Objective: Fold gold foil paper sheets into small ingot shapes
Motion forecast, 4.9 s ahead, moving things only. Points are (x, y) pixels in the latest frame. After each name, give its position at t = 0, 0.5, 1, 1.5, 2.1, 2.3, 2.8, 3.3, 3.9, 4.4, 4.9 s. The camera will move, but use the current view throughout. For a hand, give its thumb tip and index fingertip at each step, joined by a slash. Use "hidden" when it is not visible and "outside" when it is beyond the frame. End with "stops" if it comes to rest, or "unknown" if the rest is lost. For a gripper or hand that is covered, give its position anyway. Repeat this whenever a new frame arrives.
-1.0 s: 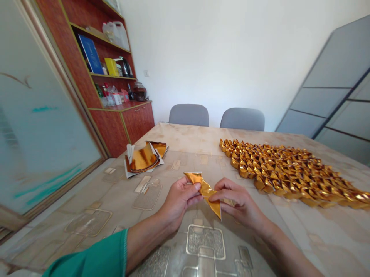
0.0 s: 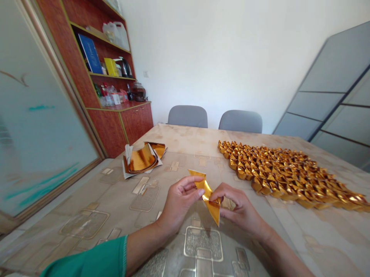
folded gold foil paper ingot: (208, 194) (205, 190) (204, 188) (205, 188) (206, 188) (206, 189) (205, 188) (203, 188) stops
left hand: (206, 191)/(203, 181) (208, 195)/(204, 183) (205, 191)/(201, 179) (208, 197)/(208, 187) (208, 196)/(205, 176) (208, 196)/(200, 171) (210, 194)/(195, 169) (206, 190)/(191, 166) (206, 189)/(191, 167) (203, 186)/(187, 165) (204, 186)/(188, 165)
right hand: (211, 208)/(211, 205) (215, 207)/(213, 206) (212, 205)/(208, 202) (212, 197)/(214, 204) (211, 197)/(217, 203) (210, 198)/(216, 204) (206, 201)/(210, 202) (208, 197)/(213, 198) (206, 198)/(212, 204) (208, 195)/(212, 203) (211, 194)/(214, 204)

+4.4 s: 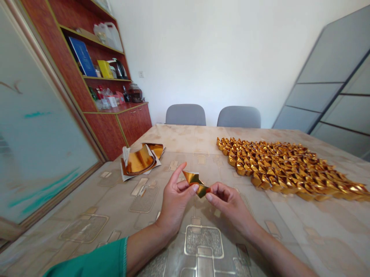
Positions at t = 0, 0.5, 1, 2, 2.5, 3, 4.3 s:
folded gold foil paper ingot: (198, 185) (198, 185) (202, 184) (207, 182) (202, 189) (205, 196) (206, 187)
left hand: (201, 184)/(185, 164) (202, 184)/(186, 164) (203, 187)/(197, 170) (205, 192)/(211, 192) (201, 182)/(196, 184) (204, 186)/(196, 187) (206, 190)/(200, 189)
right hand: (206, 193)/(210, 200) (209, 192)/(213, 202) (210, 191)/(214, 201) (212, 188)/(219, 199) (212, 187)/(207, 189) (210, 188)/(210, 200) (209, 192)/(215, 198)

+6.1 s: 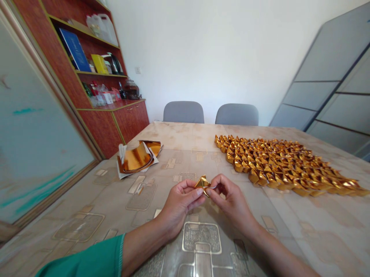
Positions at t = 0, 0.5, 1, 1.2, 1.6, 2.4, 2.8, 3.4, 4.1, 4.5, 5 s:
right hand: (207, 190)/(212, 192) (207, 190)/(212, 192) (209, 189)/(212, 188) (209, 193)/(210, 189) (208, 192)/(214, 195) (207, 194)/(210, 197) (210, 189)/(213, 196) (208, 191)/(213, 197) (207, 194)/(212, 196) (208, 192)/(214, 198) (207, 192)/(216, 201)

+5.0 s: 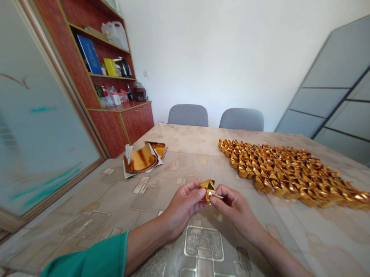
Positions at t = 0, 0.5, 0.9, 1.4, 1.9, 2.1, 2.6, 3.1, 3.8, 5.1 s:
folded gold foil paper ingot: (209, 190) (209, 192) (206, 192) (209, 193) (211, 191) (211, 192) (211, 194) (211, 192) (211, 194) (218, 208)
left hand: (209, 193)/(207, 190) (213, 199)/(211, 192) (211, 196)/(211, 188) (210, 196)/(215, 190) (214, 202)/(209, 197) (214, 204)/(206, 203) (213, 201)/(209, 203) (208, 193)/(205, 193) (210, 193)/(204, 195) (212, 205)/(207, 206)
right hand: (211, 196)/(220, 206) (211, 197)/(219, 209) (211, 199)/(214, 200) (209, 198)/(217, 200) (210, 194)/(218, 203) (210, 194)/(218, 205) (210, 196)/(215, 206) (210, 195)/(216, 204) (220, 188)/(214, 202) (223, 198)/(221, 204)

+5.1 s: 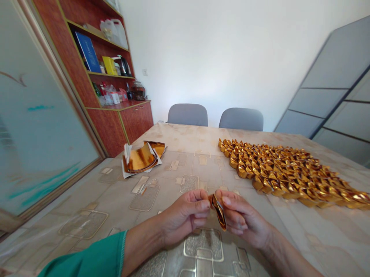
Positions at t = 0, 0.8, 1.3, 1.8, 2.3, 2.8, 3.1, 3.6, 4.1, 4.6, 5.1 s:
folded gold foil paper ingot: (218, 209) (213, 208) (215, 207) (214, 207) (210, 208) (214, 202) (211, 197) (210, 194) (211, 195) (207, 190) (209, 191)
left hand: (212, 205)/(206, 206) (210, 204)/(206, 200) (209, 200)/(208, 195) (211, 199)/(209, 195) (210, 202)/(207, 195) (210, 197)/(211, 187) (206, 189)/(201, 188) (210, 193)/(205, 189) (207, 189)/(203, 188) (209, 193)/(206, 187) (212, 197)/(207, 192)
right hand: (223, 199)/(221, 205) (222, 201)/(219, 207) (221, 198)/(220, 206) (221, 199)/(218, 208) (218, 202)/(216, 209) (220, 198)/(218, 207) (215, 197)/(209, 191) (209, 201)/(210, 191) (218, 190)/(211, 191) (211, 195)/(213, 202) (213, 190)/(218, 198)

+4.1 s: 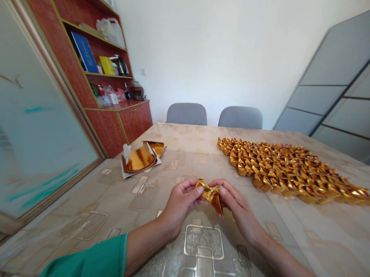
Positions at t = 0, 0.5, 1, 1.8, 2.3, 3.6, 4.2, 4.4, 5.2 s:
left hand: (207, 188)/(203, 187) (209, 191)/(205, 186) (212, 195)/(207, 190) (208, 191)/(203, 188) (213, 198)/(206, 191) (208, 198)/(205, 186) (209, 200)/(207, 189) (209, 195)/(207, 190) (207, 195)/(200, 190)
right hand: (218, 188)/(211, 189) (211, 194)/(213, 200) (213, 189)/(218, 196) (213, 191)/(215, 197) (210, 194)/(217, 203) (205, 200)/(209, 209) (207, 199)/(213, 210) (208, 198)/(216, 209) (202, 204)/(206, 211)

